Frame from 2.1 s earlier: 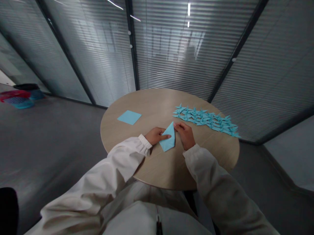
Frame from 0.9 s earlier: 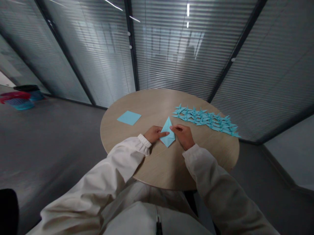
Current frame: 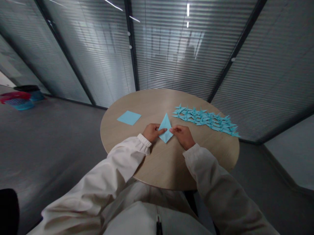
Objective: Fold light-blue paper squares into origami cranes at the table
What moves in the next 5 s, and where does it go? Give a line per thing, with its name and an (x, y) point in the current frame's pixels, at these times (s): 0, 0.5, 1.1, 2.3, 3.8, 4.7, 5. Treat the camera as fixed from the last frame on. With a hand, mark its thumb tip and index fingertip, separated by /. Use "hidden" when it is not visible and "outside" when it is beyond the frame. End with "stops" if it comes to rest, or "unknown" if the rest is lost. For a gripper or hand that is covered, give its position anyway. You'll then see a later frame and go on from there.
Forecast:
light-blue partly folded origami paper: (166, 130) (165, 129) (166, 134) (163, 136) (163, 131) (165, 128) (166, 128)
left hand: (167, 131)/(161, 135) (167, 129)/(163, 133) (169, 130)/(166, 129) unknown

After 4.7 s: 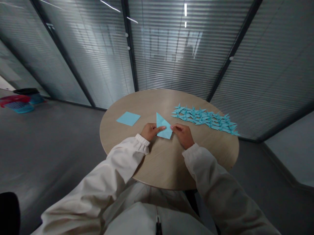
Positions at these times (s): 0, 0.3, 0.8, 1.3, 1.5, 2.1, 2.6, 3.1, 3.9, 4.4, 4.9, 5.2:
light-blue partly folded origami paper: (164, 128) (165, 128) (167, 123) (167, 122) (168, 121) (164, 125) (167, 133) (167, 128) (167, 131) (168, 135) (168, 133) (170, 135)
left hand: (166, 129)/(161, 134) (167, 131)/(164, 134) (168, 134)/(166, 126) (165, 127)/(163, 114) (165, 129)/(162, 113) (160, 121)/(159, 114) (166, 131)/(167, 127) (163, 125)/(161, 127) (162, 121)/(164, 124) (166, 129)/(165, 124) (164, 126)/(162, 125) (165, 126)/(165, 128)
right hand: (171, 127)/(170, 130) (172, 126)/(171, 129) (176, 123)/(173, 126) (175, 125)/(172, 123) (175, 124)/(172, 122) (172, 127)/(168, 125) (171, 129)/(172, 122) (175, 127)/(174, 122) (174, 126)/(172, 124) (173, 127)/(170, 125) (173, 126)/(175, 124) (174, 126)/(175, 125)

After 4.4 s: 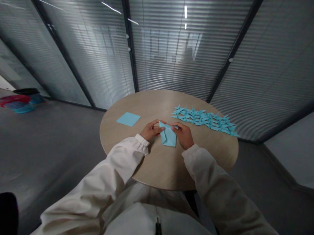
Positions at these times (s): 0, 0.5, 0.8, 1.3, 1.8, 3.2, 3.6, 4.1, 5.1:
light-blue partly folded origami paper: (168, 135) (168, 133) (170, 135) (169, 138) (167, 135) (164, 138) (166, 139) (165, 141) (166, 144)
left hand: (166, 129)/(165, 124) (164, 127)/(162, 125) (165, 126)/(165, 129) (168, 134)/(165, 130) (166, 131)/(164, 129) (166, 129)/(164, 127) (167, 131)/(166, 126) (166, 130)/(166, 127) (167, 133)/(164, 133)
right hand: (173, 128)/(170, 126) (173, 127)/(174, 124) (173, 126)/(175, 126) (170, 128)/(171, 128) (170, 128)/(170, 127) (165, 133)/(166, 134) (166, 134)/(166, 135) (163, 135)/(166, 136) (164, 139)/(166, 140)

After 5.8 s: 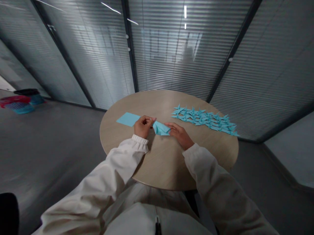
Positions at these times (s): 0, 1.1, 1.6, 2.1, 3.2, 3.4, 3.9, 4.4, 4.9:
light-blue partly folded origami paper: (161, 129) (167, 133) (169, 136) (169, 139) (169, 144) (169, 144) (167, 143) (166, 134) (167, 136)
left hand: (156, 119)/(153, 121) (163, 126)/(163, 126) (167, 131)/(168, 130) (168, 133)/(165, 133) (169, 137)/(166, 137) (169, 137)/(166, 137) (169, 138)/(166, 137) (165, 128)/(163, 128) (166, 129)/(164, 130)
right hand: (168, 133)/(165, 125) (172, 128)/(168, 126) (171, 127)/(171, 129) (168, 130)/(168, 132) (168, 131)/(169, 134) (168, 131)/(169, 134) (169, 130)/(168, 134) (173, 126)/(170, 129) (169, 130)/(168, 130)

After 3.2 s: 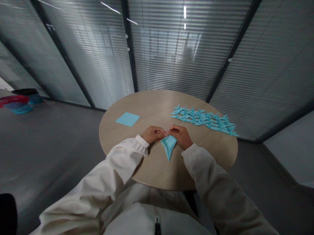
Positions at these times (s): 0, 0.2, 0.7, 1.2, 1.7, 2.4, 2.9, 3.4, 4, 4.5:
light-blue partly folded origami paper: (169, 144) (168, 144) (167, 143) (165, 134) (166, 136) (165, 140) (164, 141) (156, 127) (160, 124) (159, 124)
left hand: (168, 137)/(165, 137) (168, 137)/(165, 137) (168, 138)/(166, 137) (165, 128)/(162, 128) (166, 129)/(163, 130) (167, 130)/(163, 131) (167, 132)/(163, 132) (154, 118)/(152, 119) stops
right hand: (167, 131)/(168, 133) (168, 131)/(168, 134) (168, 130)/(167, 134) (173, 126)/(169, 129) (168, 130)/(167, 130) (165, 133)/(166, 134) (164, 135)/(165, 137) (162, 136)/(162, 139) (167, 130)/(166, 133) (168, 130)/(167, 132)

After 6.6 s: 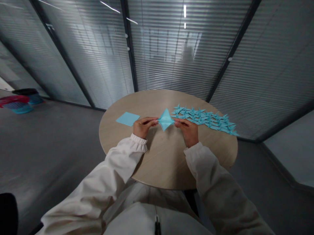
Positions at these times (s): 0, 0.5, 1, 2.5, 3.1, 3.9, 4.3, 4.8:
left hand: (158, 121)/(157, 119) (159, 122)/(157, 120) (151, 116)/(153, 116) (161, 123)/(159, 114) (159, 122)/(161, 117) (162, 126)/(162, 118) (160, 122)/(160, 118) (156, 119)/(156, 118)
right hand: (176, 123)/(175, 120) (174, 124)/(174, 122) (178, 122)/(175, 119) (181, 120)/(181, 111) (177, 122)/(175, 115) (178, 122)/(177, 118) (177, 122)/(176, 119) (180, 120)/(179, 119)

